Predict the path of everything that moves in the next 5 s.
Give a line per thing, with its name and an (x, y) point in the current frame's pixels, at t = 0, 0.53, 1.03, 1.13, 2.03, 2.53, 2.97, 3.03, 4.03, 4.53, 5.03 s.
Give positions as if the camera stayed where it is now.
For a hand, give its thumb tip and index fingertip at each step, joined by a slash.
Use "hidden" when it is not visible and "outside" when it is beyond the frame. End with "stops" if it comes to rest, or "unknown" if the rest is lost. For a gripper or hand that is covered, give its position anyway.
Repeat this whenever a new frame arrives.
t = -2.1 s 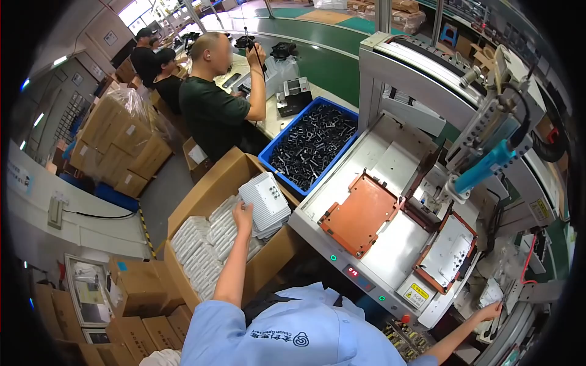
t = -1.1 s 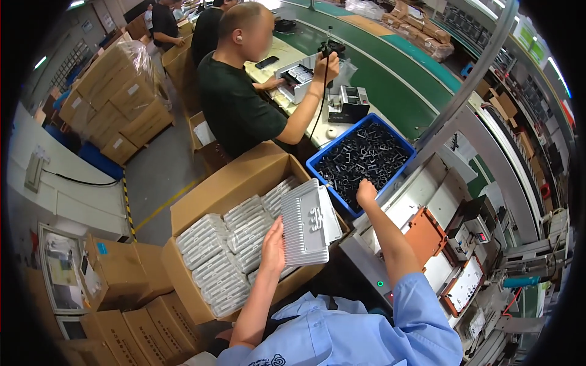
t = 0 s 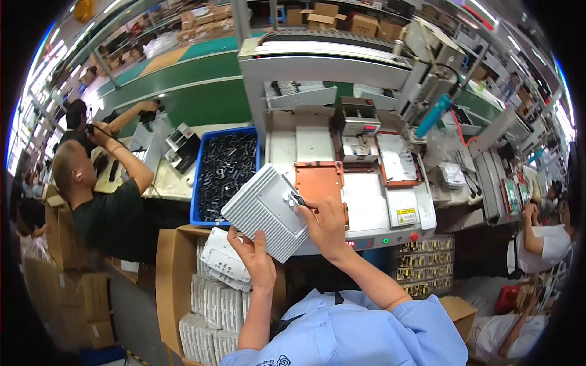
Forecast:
white ribbed metal housing: (267, 212) (375, 229) (404, 272) (401, 275) (407, 279) (410, 254) (365, 225) (359, 224) (347, 224) (366, 232) (325, 191)
small white cover plate: hidden hidden hidden hidden (384, 346) (437, 261) (392, 223) (398, 227) (363, 221) hidden hidden
small black clip: (299, 199) (395, 228) (405, 269) (402, 271) (404, 276) (417, 257) hidden hidden hidden hidden hidden
left hand: (259, 231)/(238, 219) (348, 239)/(336, 214) (403, 258)/(395, 244) (403, 264)/(398, 255) (403, 271)/(399, 260) (397, 255)/(388, 237) (354, 231)/(343, 214) (348, 228)/(339, 213) (337, 222)/(330, 210) (349, 257)/(372, 253) (329, 208)/(324, 187)
right hand: (303, 209)/(308, 202) (392, 236)/(390, 225) (439, 343)/(438, 342) (411, 346)/(410, 345) (385, 338)/(385, 339) (448, 276)/(452, 268) (414, 235)/(418, 227) (421, 228)/(424, 217) (359, 217)/(369, 209) (390, 203)/(368, 212) (341, 195)/(340, 191)

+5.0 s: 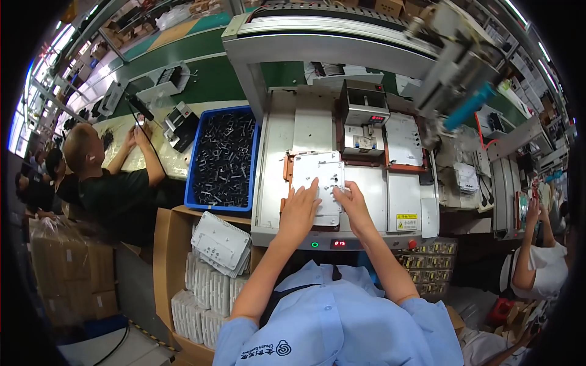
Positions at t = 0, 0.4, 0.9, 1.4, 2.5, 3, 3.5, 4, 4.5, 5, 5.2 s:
left hand: (320, 204)/(317, 180) (326, 212)/(324, 186) (338, 214)/(330, 186) (343, 211)/(324, 183) (261, 234)/(263, 229) (299, 267)/(312, 248) (299, 264)/(310, 243) (313, 277)/(315, 256) unknown
right hand: (335, 190)/(336, 185) (338, 183)/(339, 191) (346, 158)/(343, 151) (350, 183)/(351, 176) (351, 229)/(350, 225) (398, 244)/(407, 237) (406, 254)/(416, 248) (425, 209)/(427, 205) (423, 210)/(425, 202) (419, 167)/(419, 169) (412, 188)/(414, 189)

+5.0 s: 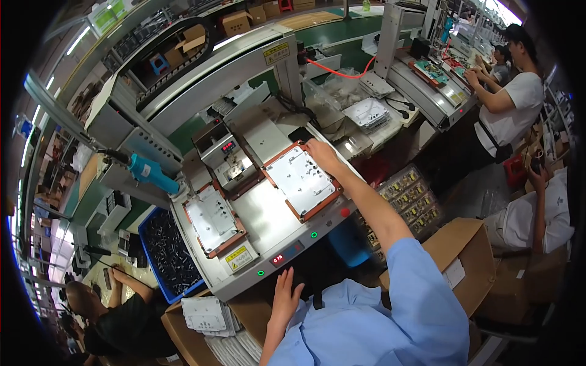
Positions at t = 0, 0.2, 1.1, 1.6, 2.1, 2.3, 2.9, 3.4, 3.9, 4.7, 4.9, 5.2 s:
white ribbed metal housing: (300, 180) (300, 180) (370, 108) (365, 111) stops
white ribbed metal housing: (203, 314) (203, 314) (203, 314) (203, 314) (203, 314) (203, 314) (203, 314) (203, 314) (203, 314) (213, 312) (206, 329) (207, 361)
small white cover plate: hidden hidden hidden hidden hidden hidden hidden (456, 275) (342, 233) (198, 263) (194, 252) (197, 246)
left hand: (303, 287)/(290, 269) (306, 256)/(286, 234) (297, 249)/(276, 225) (286, 250)/(267, 225) (271, 238)/(251, 217) (260, 233)/(244, 210) (259, 239)/(241, 216) (292, 244)/(279, 225) (232, 294)/(230, 291) (217, 328)/(216, 329) (214, 344)/(211, 341) (203, 358)/(197, 341)
right hand: (305, 147)/(308, 147) (312, 168)/(317, 166) (371, 112)/(372, 115) (373, 134)/(377, 133) (431, 291)/(434, 297) (388, 292)/(398, 299) (383, 282)/(386, 280) (456, 285)/(456, 287) (342, 208)/(335, 194) (180, 258)/(179, 262) (175, 262)/(180, 257) (183, 258)/(182, 254)

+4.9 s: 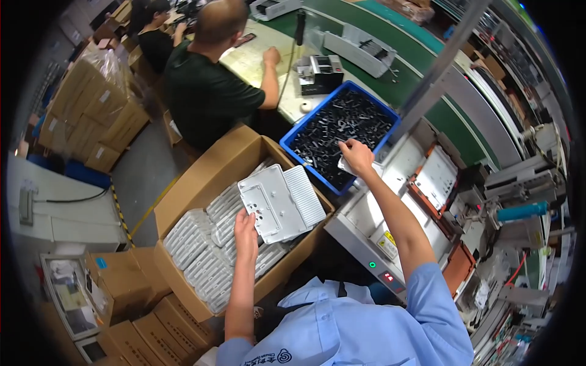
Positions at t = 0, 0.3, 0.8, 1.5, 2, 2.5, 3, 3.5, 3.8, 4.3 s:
white ribbed metal housing: (272, 203) (237, 227) (248, 217) (286, 207) (327, 210) (340, 220) (360, 222) (365, 241) (370, 242) (372, 226)
small white cover plate: (359, 167) (357, 162) (355, 157) (336, 235) (370, 250) (384, 253) (389, 255) (427, 246) (388, 234) (380, 215)
small black clip: hidden hidden (333, 134) (313, 187) (354, 193) (361, 204) (378, 217) (375, 240) hidden hidden
left hand: (252, 214)/(251, 207) (237, 218)/(259, 203) (247, 202)/(276, 188) (299, 187)/(322, 175) (336, 187)/(360, 179) (355, 197)/(372, 184) (345, 205)/(358, 198) (345, 231)/(347, 217) (353, 234)/(355, 219) (361, 231)/(351, 207)
right hand: (341, 144)/(345, 147) (337, 145)/(340, 143) (335, 136)/(336, 134) (321, 198)/(324, 189) (360, 205)/(364, 199) (369, 216)/(375, 212) (384, 222)/(378, 220) (464, 219)/(449, 207) (408, 232)/(404, 225) (361, 243)/(394, 214)

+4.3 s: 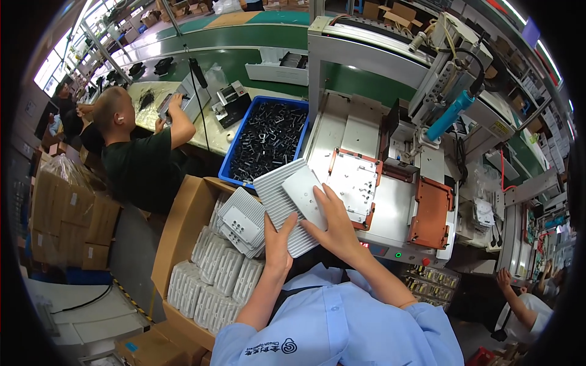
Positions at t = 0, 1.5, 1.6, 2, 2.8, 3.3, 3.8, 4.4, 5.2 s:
white ribbed metal housing: (293, 207) (325, 219) (325, 218) (355, 217) (421, 247) (439, 211) (432, 211) stops
small white cover plate: (307, 195) (340, 212) (340, 212) hidden hidden hidden hidden hidden hidden
left hand: (297, 216)/(283, 201) (321, 225)/(313, 206) (322, 225)/(314, 206) (336, 236)/(334, 215) (388, 245)/(415, 251) (425, 238)/(437, 217) (418, 241)/(430, 216) (415, 240)/(429, 219) (417, 234)/(429, 210)
right hand: (304, 227)/(318, 188) (329, 223)/(337, 207) (330, 223)/(339, 205) (361, 230)/(372, 219) (436, 251)/(431, 241) (452, 216)/(450, 209) (442, 218)/(441, 212) (438, 218)/(438, 219) (432, 214)/(431, 215)

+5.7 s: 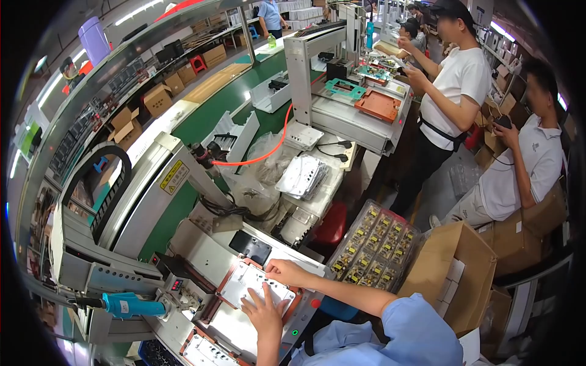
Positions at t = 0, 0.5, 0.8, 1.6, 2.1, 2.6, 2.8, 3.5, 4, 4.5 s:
white ribbed metal housing: (256, 292) (257, 291) (256, 294) (252, 293) (252, 297) (248, 303) stops
left hand: (285, 302)/(264, 285) (288, 301)/(265, 285) (288, 302)/(265, 286) (288, 298)/(267, 283) (289, 291)/(267, 278) (286, 321)/(279, 311) (285, 333)/(278, 322) outside/(244, 362) outside/(256, 360) (300, 365)/(304, 355)
right hand: (266, 274)/(268, 271) (248, 257)/(240, 254) (247, 262)/(240, 258) (295, 288)/(297, 279) (301, 288)/(296, 283) (305, 288)/(302, 280) (318, 298)/(321, 293) (299, 322)/(305, 319) (297, 323)/(304, 320) (398, 309)/(398, 306)

